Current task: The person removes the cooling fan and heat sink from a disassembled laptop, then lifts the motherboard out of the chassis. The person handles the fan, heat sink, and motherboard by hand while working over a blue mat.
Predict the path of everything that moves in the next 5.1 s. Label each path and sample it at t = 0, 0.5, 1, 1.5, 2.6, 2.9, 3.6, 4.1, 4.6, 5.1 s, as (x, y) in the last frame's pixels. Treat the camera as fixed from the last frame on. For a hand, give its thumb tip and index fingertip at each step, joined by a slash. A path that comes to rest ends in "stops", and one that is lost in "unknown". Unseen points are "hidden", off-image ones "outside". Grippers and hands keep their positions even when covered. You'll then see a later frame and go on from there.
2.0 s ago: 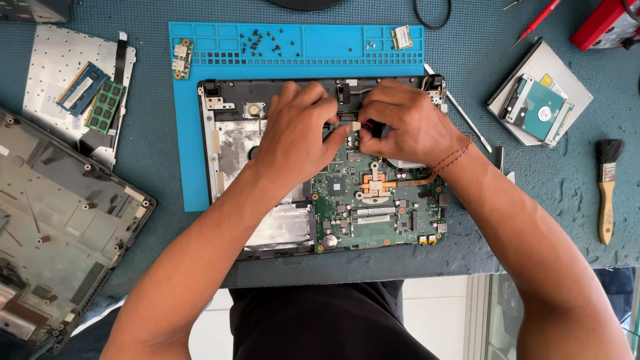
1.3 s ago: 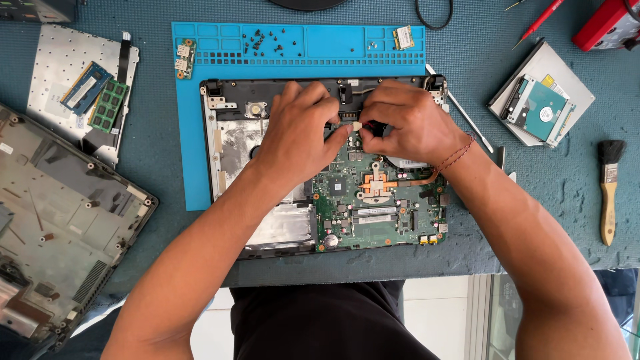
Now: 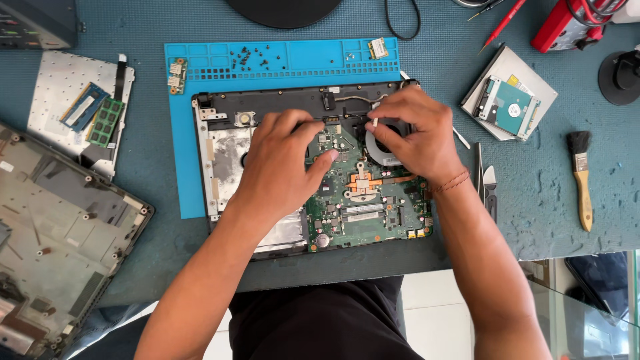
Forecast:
red-black cable with white connector: (374, 122) (378, 134) (375, 134) (350, 113) stops
left hand: (331, 156)/(321, 129) (331, 153)/(321, 129) (329, 148)/(320, 130) (329, 150)/(320, 130) (355, 144)/(356, 121) (356, 129)/(352, 127) (361, 103)/(357, 97) (372, 123)/(372, 110) (377, 96)/(372, 101) (371, 116)/(369, 115)
right hand: (371, 122)/(370, 116) (373, 127)/(373, 129) (373, 124)/(371, 129) (363, 125)/(367, 126) (413, 128)/(421, 111) (410, 130)/(422, 110) (412, 131)/(429, 104) (435, 110)/(429, 95) (430, 109)/(425, 99) (427, 110)/(426, 100)

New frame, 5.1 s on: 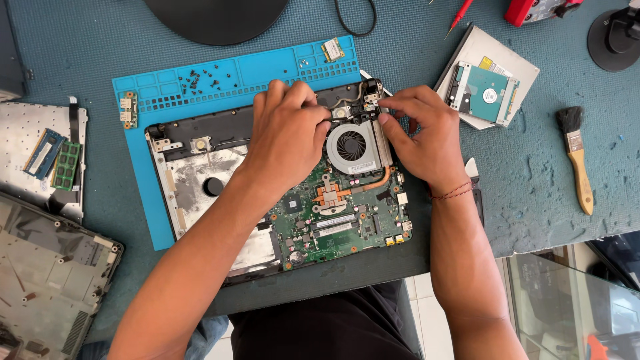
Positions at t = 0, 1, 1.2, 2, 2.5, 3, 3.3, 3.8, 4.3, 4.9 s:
left hand: (327, 125)/(325, 124) (326, 218)/(325, 174) (326, 216)/(324, 175) (330, 173)/(331, 146) (359, 180)/(357, 129) (360, 177)/(349, 145) (360, 181)/(347, 141) (354, 181)/(341, 145) (356, 180)/(338, 150) (353, 182)/(340, 151)
right hand: (384, 112)/(381, 102) (371, 178)/(367, 135) (368, 174)/(368, 130) (401, 137)/(377, 119) (382, 173)/(373, 130) (381, 167)/(376, 121) (383, 166)/(375, 121) (389, 168)/(374, 122) (393, 146)/(375, 120) (385, 163)/(373, 125)

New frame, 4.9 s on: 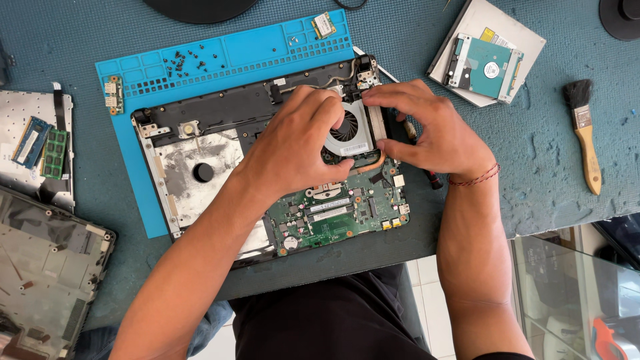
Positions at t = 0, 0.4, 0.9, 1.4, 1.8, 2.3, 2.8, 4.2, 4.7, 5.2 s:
left hand: (347, 163)/(331, 130) (343, 166)/(326, 130) (344, 166)/(329, 129) (336, 162)/(324, 126) (334, 161)/(325, 124) (340, 162)/(327, 122) (342, 172)/(332, 107) (295, 132)/(285, 120) (296, 128)/(287, 119) (311, 133)/(304, 127)
right hand: (379, 142)/(366, 102) (385, 151)/(366, 104) (384, 147)/(370, 100) (384, 147)/(366, 108) (385, 147)/(367, 105) (368, 149)/(363, 110) (343, 157)/(334, 108) (337, 160)/(328, 112) (334, 153)/(326, 108) (339, 153)/(326, 117)

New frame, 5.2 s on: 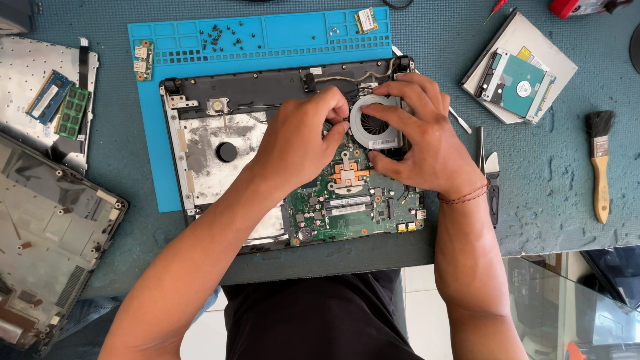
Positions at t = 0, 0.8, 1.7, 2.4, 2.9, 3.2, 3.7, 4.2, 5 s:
left hand: (345, 127)/(341, 119) (350, 183)/(330, 162) (342, 184)/(332, 155) (342, 187)/(320, 167) (317, 153)/(318, 155) (342, 124)/(317, 153) (360, 141)/(334, 151) (362, 144)/(347, 148) (365, 146)/(359, 147)
right hand: (370, 150)/(365, 112) (348, 148)/(346, 150) (352, 146)/(357, 149) (328, 149)/(349, 147) (353, 136)/(355, 138) (402, 162)/(405, 160) (401, 161)/(420, 142) (375, 152)/(392, 126) (367, 153)/(389, 124)

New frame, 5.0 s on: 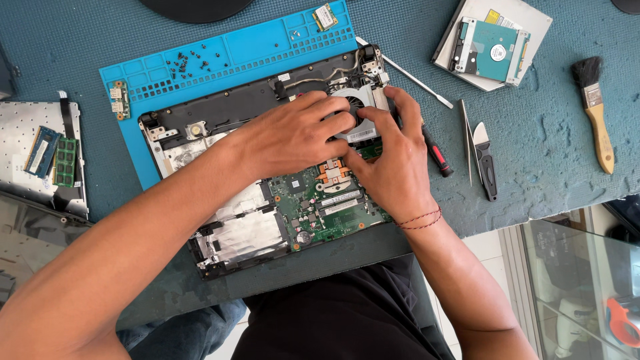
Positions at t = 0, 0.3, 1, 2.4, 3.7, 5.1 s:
left hand: (342, 139)/(336, 141) (341, 136)/(337, 141) (334, 134)/(342, 140) (291, 166)/(291, 148) (313, 110)/(315, 94) (311, 128)/(308, 104)
right hand: (347, 145)/(362, 113) (347, 147)/(362, 115) (347, 148)/(362, 114) (351, 141)/(365, 102) (373, 147)/(368, 83) (378, 188)/(395, 171)

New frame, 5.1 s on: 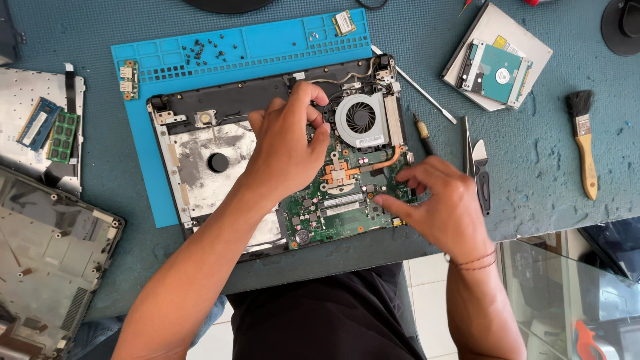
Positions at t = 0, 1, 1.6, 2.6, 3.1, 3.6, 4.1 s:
left hand: (323, 130)/(324, 106) (323, 140)/(329, 132) (326, 144)/(326, 134) (334, 143)/(334, 145) (339, 139)/(338, 147) (315, 151)/(316, 149) (323, 149)/(321, 136)
right hand: (382, 194)/(400, 180) (414, 172)/(419, 179) (383, 152)/(386, 140) (367, 153)/(348, 108) (366, 150)/(347, 105) (370, 149)/(349, 108) (368, 154)/(350, 101)

